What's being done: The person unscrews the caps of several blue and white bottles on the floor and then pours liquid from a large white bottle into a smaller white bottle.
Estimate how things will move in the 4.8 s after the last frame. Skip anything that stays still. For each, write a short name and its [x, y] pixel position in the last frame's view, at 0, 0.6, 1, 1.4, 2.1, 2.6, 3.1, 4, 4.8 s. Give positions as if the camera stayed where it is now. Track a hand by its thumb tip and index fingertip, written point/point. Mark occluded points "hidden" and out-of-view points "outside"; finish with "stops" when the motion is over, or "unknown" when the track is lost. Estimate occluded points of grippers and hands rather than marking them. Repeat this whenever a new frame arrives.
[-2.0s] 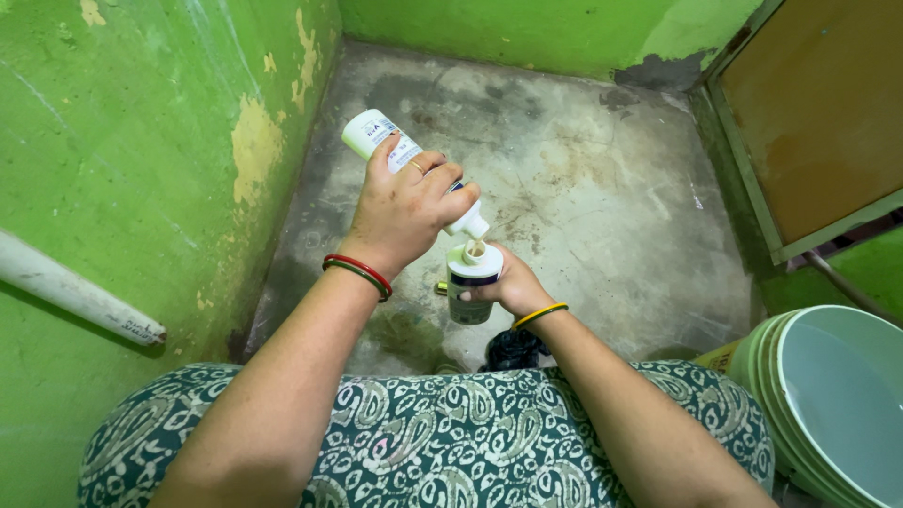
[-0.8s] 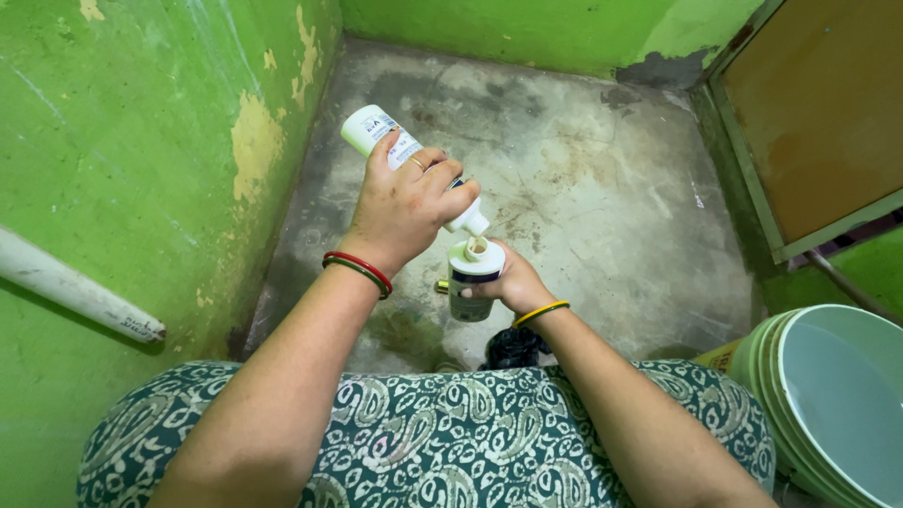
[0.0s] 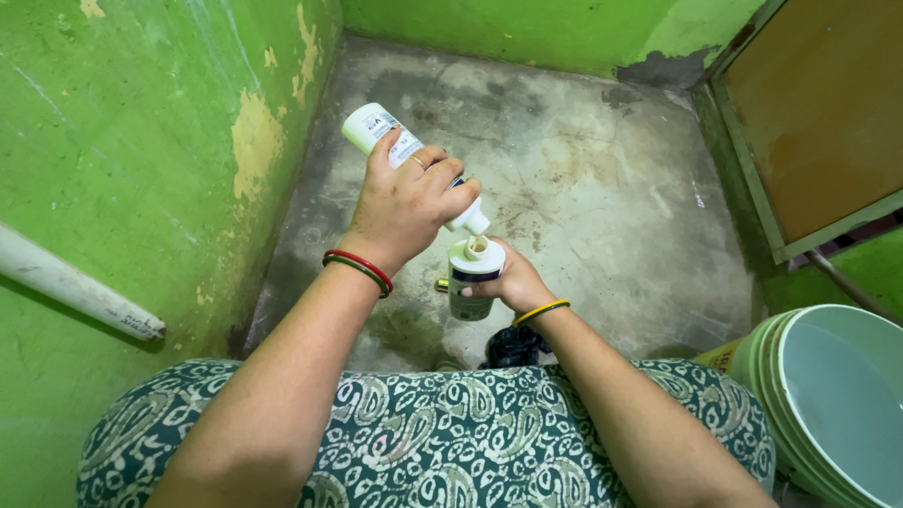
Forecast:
white bottle with barcode and blue band: [413, 169] [415, 169] [415, 170] [413, 169] [412, 168] [413, 167] [413, 180] [411, 186] [408, 212]
left hand: [450, 193]/[470, 184] [453, 194]/[470, 186] [453, 195]/[471, 188] [453, 194]/[469, 188] [451, 194]/[468, 186] [452, 193]/[468, 184] [446, 199]/[464, 191] [439, 202]/[462, 193] [427, 219]/[448, 195]

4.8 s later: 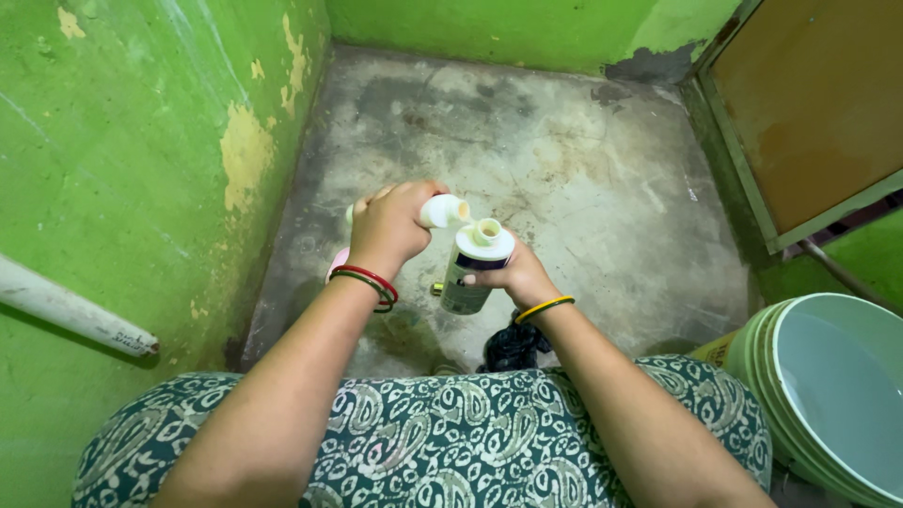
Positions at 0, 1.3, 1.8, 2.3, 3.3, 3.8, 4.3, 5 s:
white bottle with barcode and blue band: [404, 214] [406, 217] [405, 231] [398, 180] [405, 166] [405, 165] [408, 164] [414, 159]
white bottle with dark blue band: [474, 270] [545, 235] [528, 234] [472, 277] stops
left hand: [422, 221]/[443, 197] [425, 239]/[409, 192] [421, 240]/[436, 213] [425, 195]/[449, 184] [445, 199]/[461, 189] stops
right hand: [469, 281]/[470, 237] [537, 224]/[564, 198] [509, 236]/[530, 206] [462, 291]/[465, 251] stops

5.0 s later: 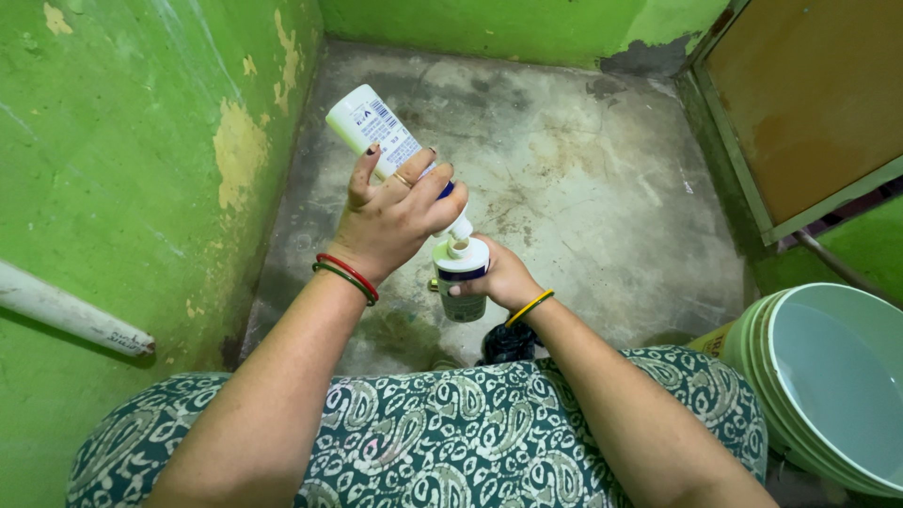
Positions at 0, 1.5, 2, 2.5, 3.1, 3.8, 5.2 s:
white bottle with barcode and blue band: [399, 161] [399, 161] [399, 161] [399, 161] [399, 161] [400, 161] [391, 178]

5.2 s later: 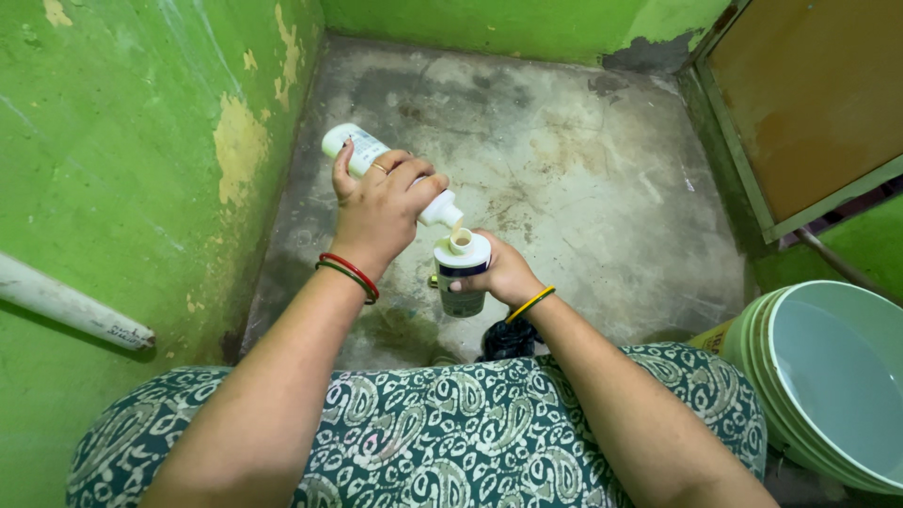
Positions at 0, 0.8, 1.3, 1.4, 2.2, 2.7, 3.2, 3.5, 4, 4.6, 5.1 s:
white bottle with barcode and blue band: [391, 175] [394, 175] [406, 204] [408, 204] [397, 176] [388, 176] [393, 165] [397, 159] stops
left hand: [419, 193]/[441, 185] [426, 197]/[446, 189] [424, 222]/[438, 185] [431, 228]/[441, 188] [423, 190]/[449, 184] [412, 189]/[437, 178] [426, 187]/[448, 180] [430, 187]/[449, 182] [434, 187]/[455, 180] stops
right hand: [454, 290]/[454, 249] [459, 283]/[458, 237] [460, 277]/[464, 232] [461, 278]/[463, 232] [461, 278]/[464, 233] [463, 278]/[466, 233] [461, 284]/[461, 240] [458, 284]/[459, 245] [458, 284]/[457, 243] [457, 286]/[451, 239] [456, 285]/[451, 239]

